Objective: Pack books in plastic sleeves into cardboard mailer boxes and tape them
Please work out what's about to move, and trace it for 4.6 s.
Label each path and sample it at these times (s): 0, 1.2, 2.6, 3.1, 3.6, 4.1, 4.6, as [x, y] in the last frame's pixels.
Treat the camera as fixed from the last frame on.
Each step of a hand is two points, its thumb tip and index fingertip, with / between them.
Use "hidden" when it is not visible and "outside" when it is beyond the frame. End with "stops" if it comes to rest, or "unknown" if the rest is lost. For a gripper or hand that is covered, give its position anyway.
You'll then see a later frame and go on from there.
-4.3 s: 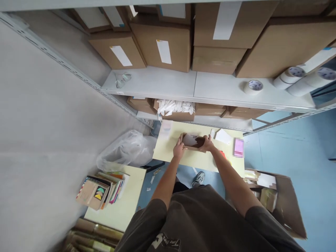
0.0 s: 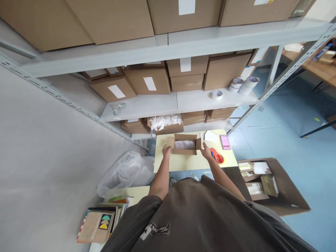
small cardboard mailer box: [185, 144] [186, 146] [183, 148] [184, 150] stops
orange and blue tape dispenser: [217, 155] [217, 155] [214, 153] [202, 149] [188, 146] [189, 149] [188, 149]
right hand: [198, 148]/[200, 141] [193, 149]/[196, 138] [214, 153]/[216, 148] unknown

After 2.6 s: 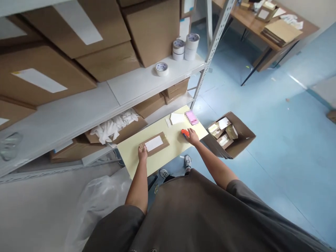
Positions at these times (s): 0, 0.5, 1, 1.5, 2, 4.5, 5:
small cardboard mailer box: [155, 144] [158, 146] [156, 149] [154, 151] [151, 153] [156, 148] [163, 146]
orange and blue tape dispenser: [186, 134] [174, 138] [157, 144] [159, 147] [158, 148] [160, 144] [168, 142]
left hand: [144, 146]/[141, 145] [148, 147]/[143, 147] [148, 145]/[146, 146] [143, 148]/[147, 147] [146, 148]/[150, 148] [144, 151]/[144, 151] [154, 145]/[152, 146]

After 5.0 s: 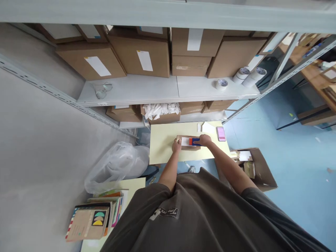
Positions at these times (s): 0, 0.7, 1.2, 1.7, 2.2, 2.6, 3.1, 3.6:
small cardboard mailer box: [187, 143] [179, 142] [173, 141] [192, 142] [182, 139] [177, 142] [195, 143] [187, 141]
orange and blue tape dispenser: [195, 141] [195, 139] [178, 138] [202, 141] [201, 143] [182, 139] [212, 144] [206, 143]
right hand: [194, 143]/[200, 141] [193, 139]/[201, 140] [176, 140]/[183, 136] [202, 142]/[210, 141] [199, 142]/[205, 145] [180, 140]/[187, 138] [210, 145]/[217, 145] [203, 143]/[210, 145]

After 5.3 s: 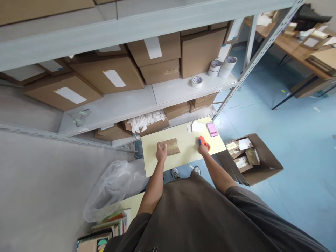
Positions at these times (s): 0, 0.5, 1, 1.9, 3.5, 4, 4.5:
small cardboard mailer box: [169, 148] [172, 138] [175, 139] [174, 141] stops
folded strip of white labels: [198, 126] [198, 126] [198, 126] [201, 127] [206, 124] [205, 122] [198, 125]
left hand: [165, 144]/[158, 142] [168, 139]/[162, 135] [171, 148]/[168, 144] [192, 126]/[190, 124] [191, 125]/[190, 126] [196, 123]/[195, 125] [187, 124]/[187, 126]
right hand: [196, 146]/[199, 145] [179, 143]/[180, 136] [183, 153]/[182, 143] [198, 133]/[196, 128] [203, 122]/[205, 126] [200, 123]/[202, 126] [205, 123]/[205, 120]

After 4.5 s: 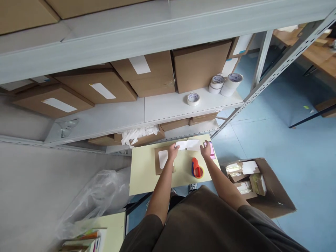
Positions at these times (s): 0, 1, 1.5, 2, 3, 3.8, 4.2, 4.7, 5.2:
white shipping label: [182, 146] [166, 150] [168, 160] [177, 161] [168, 161] [175, 170] [177, 163] [175, 167] [132, 161]
folded strip of white labels: [194, 145] [190, 148] [197, 151] stops
left hand: [179, 146]/[179, 147] [162, 151]/[162, 157] [165, 158]/[162, 150] [174, 161]/[174, 160] [170, 166]/[170, 160] [179, 170]/[178, 166] [169, 168]/[176, 165] [174, 170]/[177, 170] [123, 167]/[129, 165]
right hand: [201, 145]/[203, 141] [187, 147]/[187, 143] [173, 163]/[176, 161] [183, 164]/[186, 164] [181, 168]/[181, 169] [178, 170]/[178, 170] [178, 170]/[180, 170] [174, 171]/[178, 170] [167, 164]/[172, 161]

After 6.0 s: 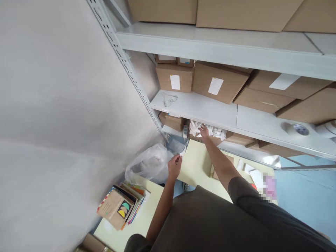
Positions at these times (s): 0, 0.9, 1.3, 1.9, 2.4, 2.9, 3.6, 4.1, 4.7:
white shipping label: [183, 152] [229, 169] [227, 171] [225, 170] [223, 170] [224, 170] [218, 173] stops
left hand: [182, 156]/[183, 156] [226, 171]/[222, 174] [224, 174]/[222, 176] [222, 173]/[218, 173] [222, 177]/[222, 167] [222, 178]/[222, 167] [216, 183]/[218, 169] [215, 186]/[217, 172] [212, 183]/[214, 171]

